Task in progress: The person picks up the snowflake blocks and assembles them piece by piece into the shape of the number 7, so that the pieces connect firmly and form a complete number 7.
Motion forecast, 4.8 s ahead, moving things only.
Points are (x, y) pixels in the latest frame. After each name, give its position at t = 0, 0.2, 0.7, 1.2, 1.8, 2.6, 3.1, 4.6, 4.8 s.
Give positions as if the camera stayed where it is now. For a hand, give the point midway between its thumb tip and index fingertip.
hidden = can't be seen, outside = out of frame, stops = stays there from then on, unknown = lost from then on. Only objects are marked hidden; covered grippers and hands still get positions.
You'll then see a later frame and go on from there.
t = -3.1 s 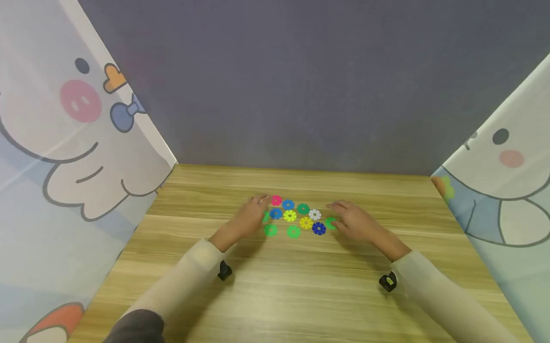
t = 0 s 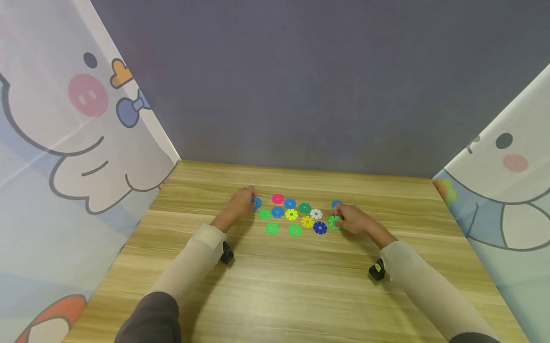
light blue snowflake block: (256, 203) (258, 203) (278, 208) (297, 216) (303, 216) (307, 220) (307, 220) (300, 225) (300, 225)
light green snowflake block: (334, 222) (335, 219) (326, 217) (317, 217) (314, 218) (313, 225) stops
left hand: (253, 202) (255, 203) (277, 208) (296, 216) (301, 218) (305, 224) (305, 224) (301, 224) (300, 223)
right hand: (337, 223) (340, 222) (326, 216) (319, 217) (315, 216) (314, 220) (313, 221) (342, 205) (343, 206)

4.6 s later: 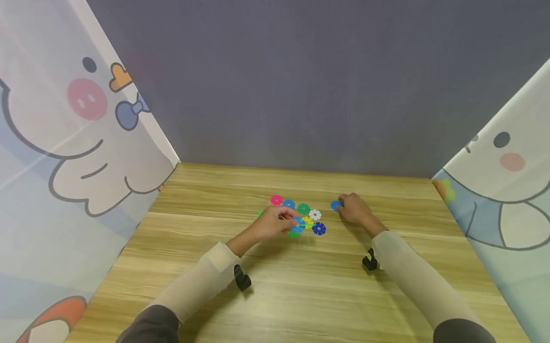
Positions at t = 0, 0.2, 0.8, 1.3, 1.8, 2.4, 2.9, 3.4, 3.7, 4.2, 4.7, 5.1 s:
light green snowflake block: (308, 225) (308, 225) (308, 226) (307, 226) (308, 225) (307, 227) (304, 226) (303, 222) (300, 223) (299, 225) (292, 224) (292, 224)
light blue snowflake block: (336, 206) (336, 205) (331, 216) (324, 222) (321, 224) (318, 225) (313, 226) (313, 224) (310, 224) (308, 226) (302, 226) (302, 225)
left hand: (299, 224) (298, 224) (297, 226) (297, 226) (297, 226) (297, 226) (294, 226) (299, 222) (308, 227) (309, 230) (302, 229) (301, 229)
right hand: (340, 206) (341, 206) (336, 217) (326, 222) (323, 225) (319, 226) (315, 226) (315, 224) (312, 227) (309, 227) (317, 225) (320, 233)

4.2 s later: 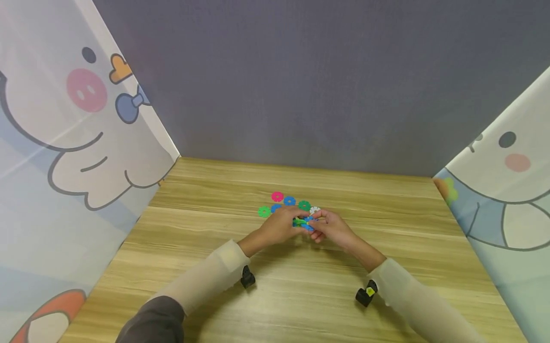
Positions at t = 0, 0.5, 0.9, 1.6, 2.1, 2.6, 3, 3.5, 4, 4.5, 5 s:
light green snowflake block: (300, 222) (293, 221) (293, 221) (293, 221) (293, 221) (294, 221) (294, 220) (295, 220) (288, 222) stops
light blue snowflake block: (309, 224) (303, 223) (303, 223) (303, 223) (303, 223) (304, 223) (303, 224) (304, 224) (297, 225) stops
dark blue snowflake block: (319, 227) (319, 227) (319, 225) (322, 224) (318, 220) (316, 221) (315, 221) (313, 220) (308, 223) stops
left hand: (310, 228) (303, 227) (302, 226) (302, 226) (302, 226) (303, 226) (304, 226) (304, 226) (298, 228) stops
right hand: (310, 224) (318, 222) (321, 231) (324, 226) (319, 227) (316, 229) (314, 228) (312, 227) (309, 229) (310, 224) (306, 220)

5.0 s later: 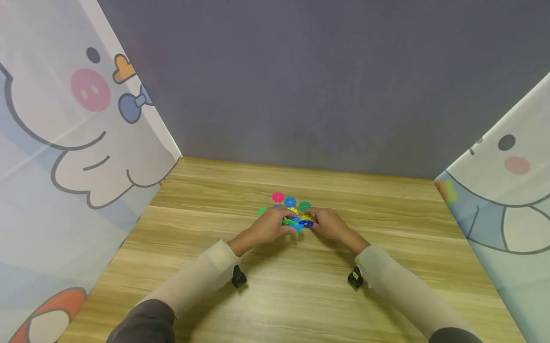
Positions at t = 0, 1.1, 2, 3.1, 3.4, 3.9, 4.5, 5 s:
light green snowflake block: (288, 222) (288, 222) (287, 223) (288, 221) (289, 221) (291, 222) (295, 236) (291, 245)
light blue snowflake block: (297, 225) (296, 225) (296, 226) (297, 224) (299, 224) (300, 224) (305, 233) (298, 241)
yellow snowflake block: (307, 218) (313, 219) (318, 222) (316, 222) (317, 222) (318, 223) (318, 223) (312, 226)
left hand: (297, 229) (296, 229) (296, 229) (298, 227) (299, 226) (300, 227) (304, 224) (309, 226)
right hand: (306, 221) (315, 224) (317, 221) (318, 223) (317, 221) (318, 222) (317, 220) (310, 222)

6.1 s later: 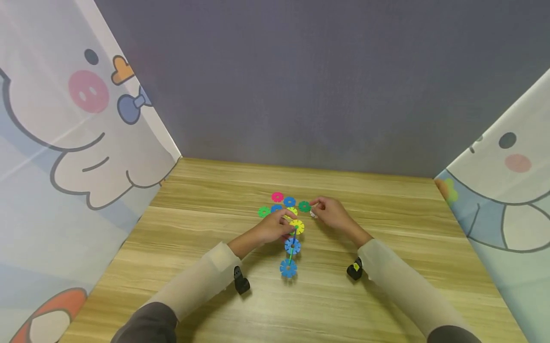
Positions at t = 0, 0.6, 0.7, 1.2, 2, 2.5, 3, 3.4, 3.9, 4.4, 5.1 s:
white snowflake block: (314, 213) (314, 212) (315, 211) (317, 215) (309, 226) (308, 225) (308, 223) (306, 223) (306, 225) (302, 222) (298, 222)
right hand: (311, 210) (314, 214) (315, 214) (318, 216) (309, 231) (309, 232) (308, 231) (307, 231) (305, 232) (301, 229) (299, 233)

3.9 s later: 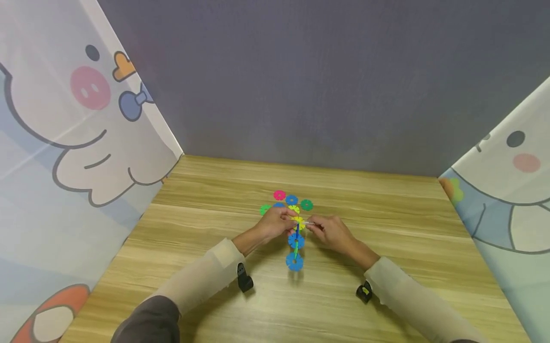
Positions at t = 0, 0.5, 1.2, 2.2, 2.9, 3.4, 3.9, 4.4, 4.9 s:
yellow snowflake block: (298, 223) (294, 220) (291, 219) (291, 221) (293, 220) (292, 218) (291, 218) (293, 218) (293, 213)
white snowflake block: (308, 224) (304, 221) (301, 221) (301, 223) (302, 222) (301, 220) (301, 219) (303, 220) (303, 213)
light green snowflake block: hidden (297, 229) (297, 229) (302, 224) (312, 220) (313, 221) (311, 221) (313, 224) (314, 214)
right hand: (307, 230) (304, 228) (301, 232) (303, 228) (310, 221) (313, 221) (312, 222) (313, 223) (316, 215)

